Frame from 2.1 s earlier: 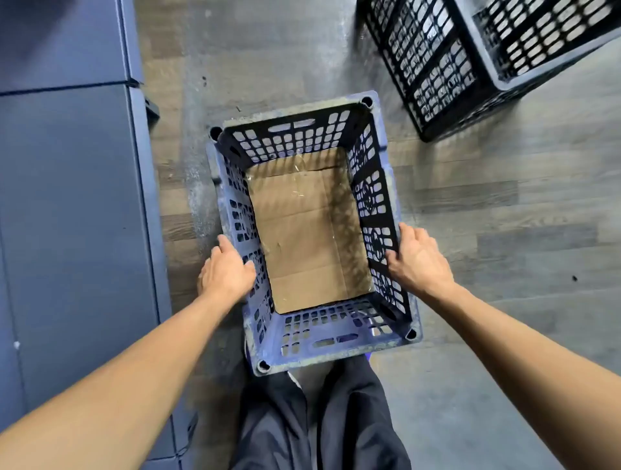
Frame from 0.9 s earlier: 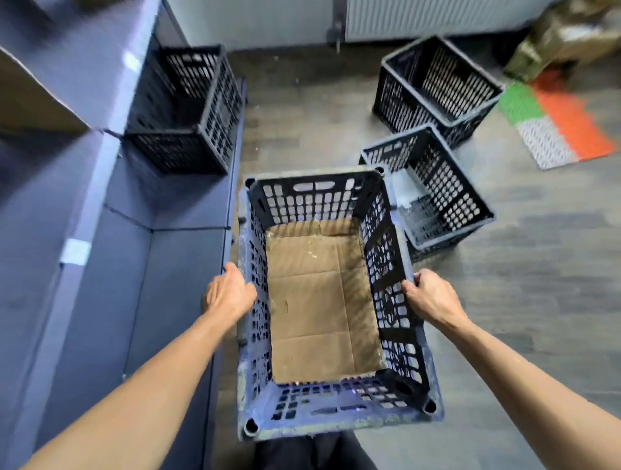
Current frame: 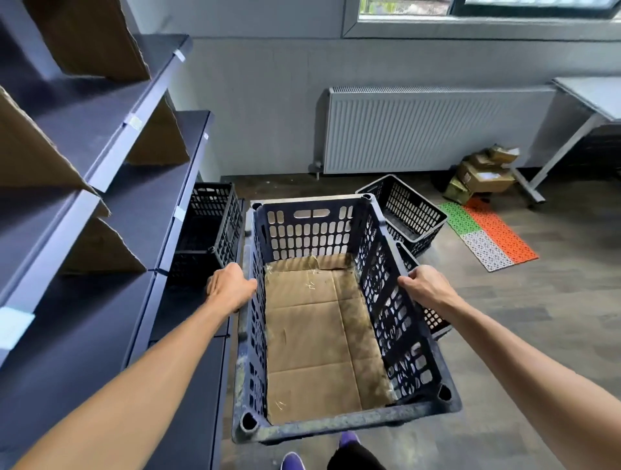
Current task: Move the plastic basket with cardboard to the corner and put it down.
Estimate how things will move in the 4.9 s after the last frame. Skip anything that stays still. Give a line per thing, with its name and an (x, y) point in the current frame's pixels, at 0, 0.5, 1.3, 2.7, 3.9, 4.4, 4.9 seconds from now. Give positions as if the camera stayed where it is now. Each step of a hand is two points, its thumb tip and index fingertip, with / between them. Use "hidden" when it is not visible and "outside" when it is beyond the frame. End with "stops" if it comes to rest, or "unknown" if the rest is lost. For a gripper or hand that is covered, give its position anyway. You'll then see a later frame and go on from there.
blue plastic basket with cardboard: (330, 315) (331, 251) (309, 176) (301, 108) (282, 101) (279, 118) (278, 150)
left hand: (250, 281)/(239, 285) (262, 222)/(250, 227) (254, 155)/(246, 156) (260, 99)/(257, 100) (256, 109)/(255, 110) (265, 133)/(264, 127) (270, 164)/(271, 165)
right hand: (402, 282)/(410, 289) (387, 217)/(394, 221) (356, 152)/(361, 154) (329, 94)/(335, 99) (293, 86)/(297, 89) (287, 104)/(289, 106) (286, 134)/(287, 136)

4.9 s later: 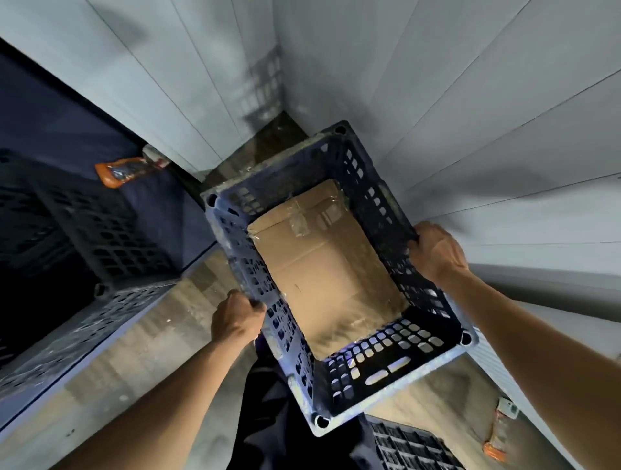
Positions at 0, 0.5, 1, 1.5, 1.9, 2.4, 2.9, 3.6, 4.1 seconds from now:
blue plastic basket with cardboard: (332, 273) (333, 257) (327, 247) (321, 246) (324, 242) (331, 226) (337, 222) stops
left hand: (263, 302)/(256, 314) (278, 281)/(278, 292) (310, 276)/(295, 287) (303, 283)/(297, 265) (311, 285)/(312, 266) (302, 285)/(303, 271) (314, 289)/(307, 273) (314, 295)/(306, 278) (314, 301)/(315, 283)
right hand: (415, 239)/(415, 238) (397, 231)/(399, 225) (393, 221)/(394, 214) (395, 254)/(388, 240) (369, 294)/(370, 287) (331, 339)/(339, 316) (359, 335)/(357, 316) (363, 340)/(360, 325) (349, 351)/(357, 329)

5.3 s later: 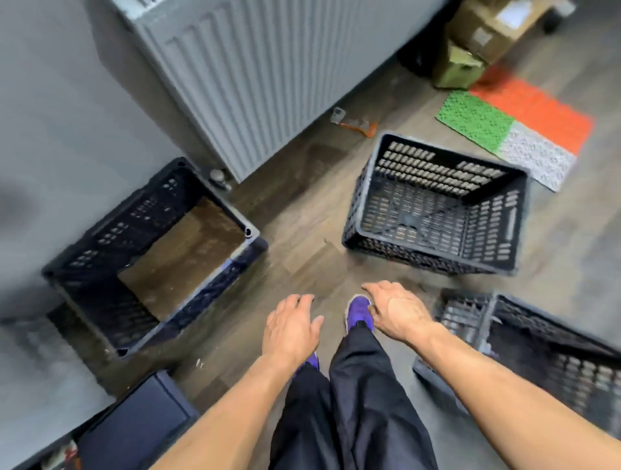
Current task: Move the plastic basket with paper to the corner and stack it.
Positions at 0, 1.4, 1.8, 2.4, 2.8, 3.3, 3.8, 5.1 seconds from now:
dark plastic basket with paper: (529, 363) (529, 363) (523, 364) (537, 370) (547, 405) (515, 405) (406, 370) (136, 260)
left hand: (321, 312)/(312, 291) (534, 451)/(525, 424) (516, 444)/(516, 427) (522, 411)/(527, 412) (551, 438)/(542, 428) (530, 468)/(516, 459) outside (102, 389)/(105, 373)
right hand: (372, 304)/(365, 282) outside/(573, 453) (553, 466)/(546, 438) (565, 450)/(561, 443) outside outside (490, 450)/(485, 443) (170, 303)/(185, 285)

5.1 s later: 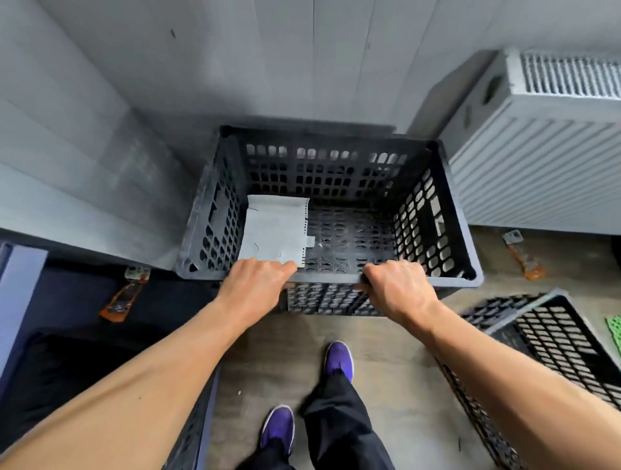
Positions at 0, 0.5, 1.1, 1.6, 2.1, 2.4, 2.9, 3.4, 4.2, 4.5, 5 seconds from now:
dark plastic basket with paper: (328, 218) (316, 187) (320, 194) (319, 192) (327, 184) (328, 185) (328, 182) (330, 180) (328, 177) (327, 179) (333, 182)
left hand: (265, 284)/(278, 278) (259, 246)/(270, 235) (264, 252)/(278, 246) (256, 253)/(267, 244) (268, 240)/(280, 233) (266, 243)/(278, 237) (269, 246)/(281, 237) (269, 243)/(279, 234) (265, 246)/(278, 238) (266, 245)/(279, 238) (271, 246)/(280, 238)
right hand: (355, 277)/(369, 274) (349, 234)/(350, 235) (323, 254)/(320, 246) (326, 253)/(327, 252) (331, 242)/(328, 237) (330, 242)/(331, 242) (338, 246)/(336, 247) (339, 244)/(333, 242) (336, 242)/(334, 242) (335, 246)/(334, 247) (335, 244)/(337, 246)

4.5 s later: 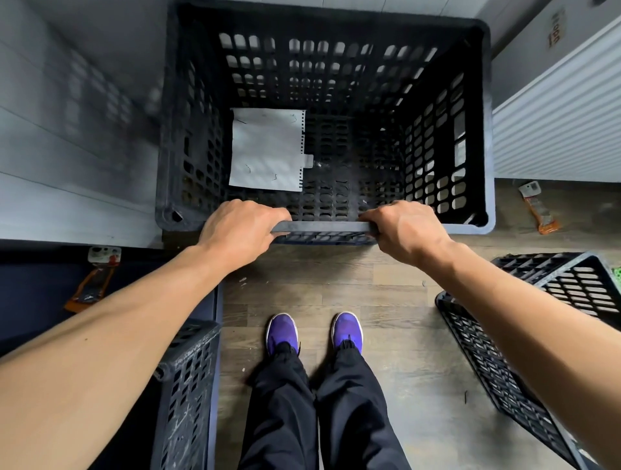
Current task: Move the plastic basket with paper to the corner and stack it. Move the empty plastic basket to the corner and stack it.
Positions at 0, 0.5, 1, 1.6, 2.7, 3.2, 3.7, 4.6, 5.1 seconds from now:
dark plastic basket with paper: (328, 128) (336, 132) (332, 137) (313, 131) (253, 145) stops
empty black plastic basket: (543, 339) (543, 339) (543, 339) (543, 339) (543, 339) (543, 339) (544, 342) (560, 362) (541, 418)
left hand: (273, 227)/(290, 217) (280, 228)/(292, 216) (293, 226)/(290, 222) (292, 238)/(293, 208) (577, 452)/(580, 421) (557, 403)/(562, 383) (518, 370)/(521, 362) (571, 399)/(555, 380) outside/(590, 412)
right hand: (366, 224)/(362, 225) (366, 221)/(366, 223) (370, 219)/(364, 223) (382, 252)/(379, 219) outside (594, 449)/(591, 423) (534, 406)/(535, 389) (593, 431)/(590, 434) outside

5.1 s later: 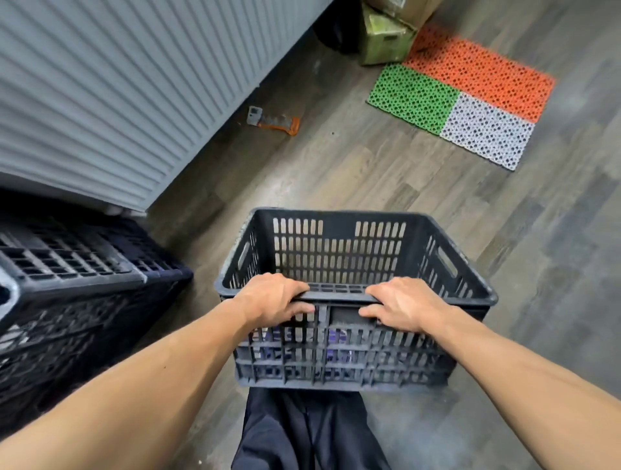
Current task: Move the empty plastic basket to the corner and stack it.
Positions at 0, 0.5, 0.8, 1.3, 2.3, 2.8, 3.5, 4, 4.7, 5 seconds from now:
empty black plastic basket: (351, 291) (326, 331) (272, 354) outside hidden outside outside outside outside outside
left hand: (315, 304)/(305, 285) (278, 417)/(245, 398) outside unknown
right hand: (359, 306)/(372, 298) (364, 420)/(385, 376) outside/(320, 466) unknown

